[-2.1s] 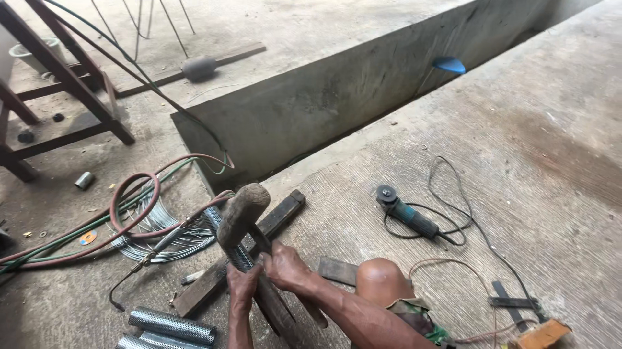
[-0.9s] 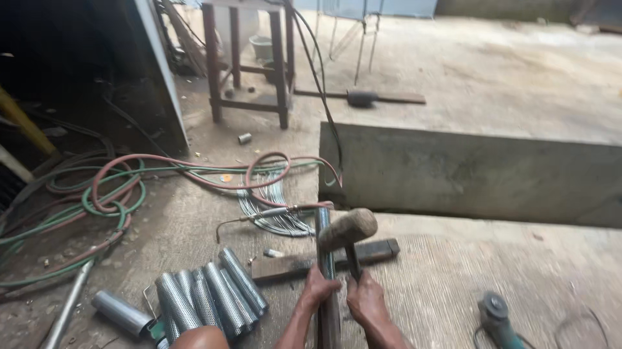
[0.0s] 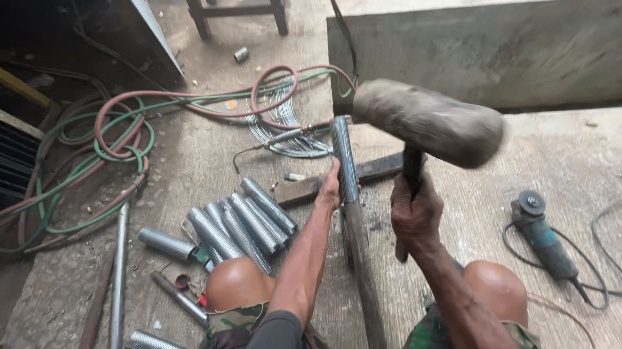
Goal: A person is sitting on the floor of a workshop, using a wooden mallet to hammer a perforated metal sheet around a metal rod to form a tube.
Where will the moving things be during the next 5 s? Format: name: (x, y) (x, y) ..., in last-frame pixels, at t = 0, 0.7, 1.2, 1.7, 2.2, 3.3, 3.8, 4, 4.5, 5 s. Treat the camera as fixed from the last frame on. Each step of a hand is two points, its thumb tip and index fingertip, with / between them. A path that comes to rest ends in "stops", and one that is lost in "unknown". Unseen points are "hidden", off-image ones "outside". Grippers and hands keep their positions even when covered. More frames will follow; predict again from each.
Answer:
wooden mallet: (424, 131) (411, 173) (419, 163) (476, 180) (451, 174) (447, 177) (465, 179) (391, 180) (382, 187) (408, 169)
perforated metal tube: (344, 160) (346, 160) (343, 148) (318, 76) (376, 50) (333, 104) (343, 160) stops
left hand: (335, 162)/(354, 178) (335, 161)/(355, 174) (361, 170)/(339, 175) (327, 89)/(316, 92) (361, 45)/(371, 52) (343, 123)/(335, 121) (343, 176)/(349, 173) (339, 172)/(346, 170) (341, 176)/(347, 175) (343, 147)/(347, 163)
right hand: (402, 181)/(402, 196) (392, 220)/(395, 227) (412, 210)/(404, 219) (452, 203)/(443, 212) (434, 201)/(424, 210) (430, 206)/(420, 217) (421, 212)/(415, 215) (388, 226)/(387, 237) (374, 240)/(384, 247) (401, 219)/(396, 229)

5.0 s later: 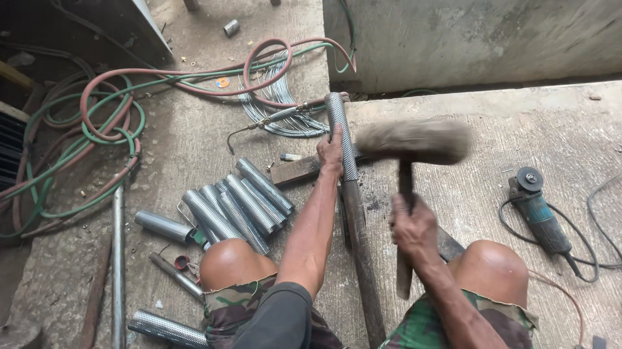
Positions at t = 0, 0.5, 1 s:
wooden mallet: (408, 147) (386, 160) (387, 139)
perforated metal tube: (341, 137) (342, 148) (347, 156)
left hand: (340, 125)/(345, 142) (336, 137)/(344, 150) (337, 144)/(350, 150)
right hand: (400, 199)/(395, 209) (384, 208)/(383, 220) (389, 186)/(387, 197)

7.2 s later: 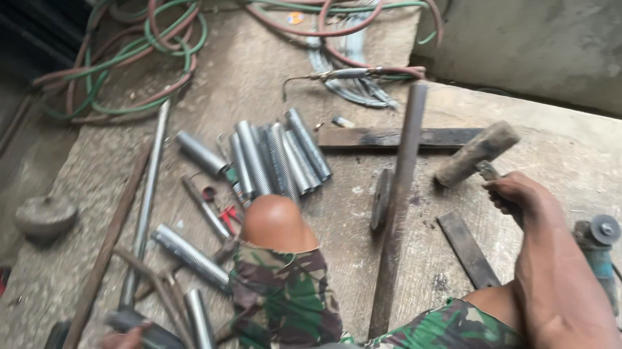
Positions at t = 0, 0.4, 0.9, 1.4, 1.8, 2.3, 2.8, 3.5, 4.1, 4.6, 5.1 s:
wooden mallet: (477, 158) (475, 152) (474, 152) (467, 152) (565, 103) (478, 155) (475, 121) (470, 111) (541, 104) (563, 77) (470, 93)
perforated metal tube: hidden (246, 59) (409, 42) (410, 123) (408, 133) (406, 133) (405, 139) (409, 139) (410, 134) (411, 138) (414, 142)
right hand: (479, 187)/(488, 193) (473, 187)/(477, 199) (478, 189)/(477, 200) (463, 189)/(461, 201) (516, 169)/(503, 180) (458, 215)/(447, 222) (456, 178)/(448, 182) (446, 161)/(444, 173) (480, 158)/(473, 165) (484, 136)/(478, 144) (430, 149)/(435, 157)

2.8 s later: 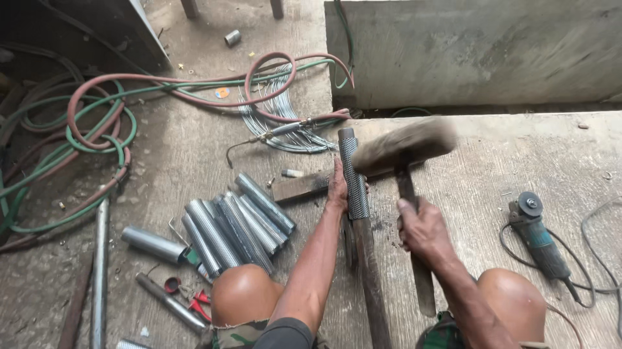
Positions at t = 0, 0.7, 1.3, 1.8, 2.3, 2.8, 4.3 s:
wooden mallet: (402, 152) (397, 144) (445, 130) (451, 109) (391, 128) (379, 128) (397, 151)
left hand: (338, 159)/(356, 167) (335, 164)/(335, 175) (344, 165)/(361, 184) (341, 169)/(366, 187) (348, 160)/(349, 175) (350, 161)/(346, 178) (337, 156)/(354, 166)
right hand: (404, 204)/(401, 209) (393, 189)/(395, 200) (417, 183)/(414, 190) (413, 165)/(411, 172) (376, 182)/(383, 187) (374, 182)/(385, 182) (394, 210)/(393, 214)

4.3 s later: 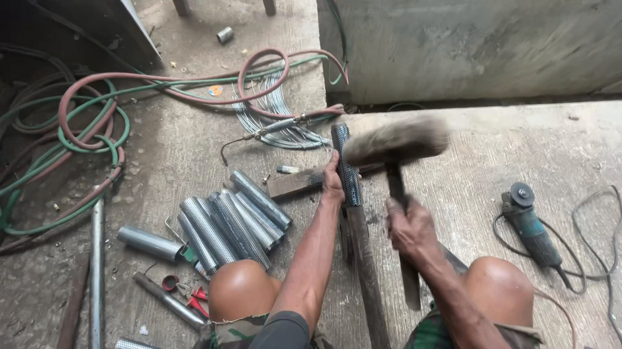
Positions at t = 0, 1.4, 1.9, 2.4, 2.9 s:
wooden mallet: (395, 147) (391, 128) (398, 174) (394, 149) (398, 133)
left hand: (336, 154)/(353, 164) (343, 156)/(356, 175) (342, 154)/(345, 159) (341, 159)/(363, 171) (337, 162)/(367, 178)
right hand: (392, 205)/(391, 210) (390, 180)/(390, 189) (393, 231)/(394, 241) (387, 207)/(391, 212) (397, 183)/(396, 189)

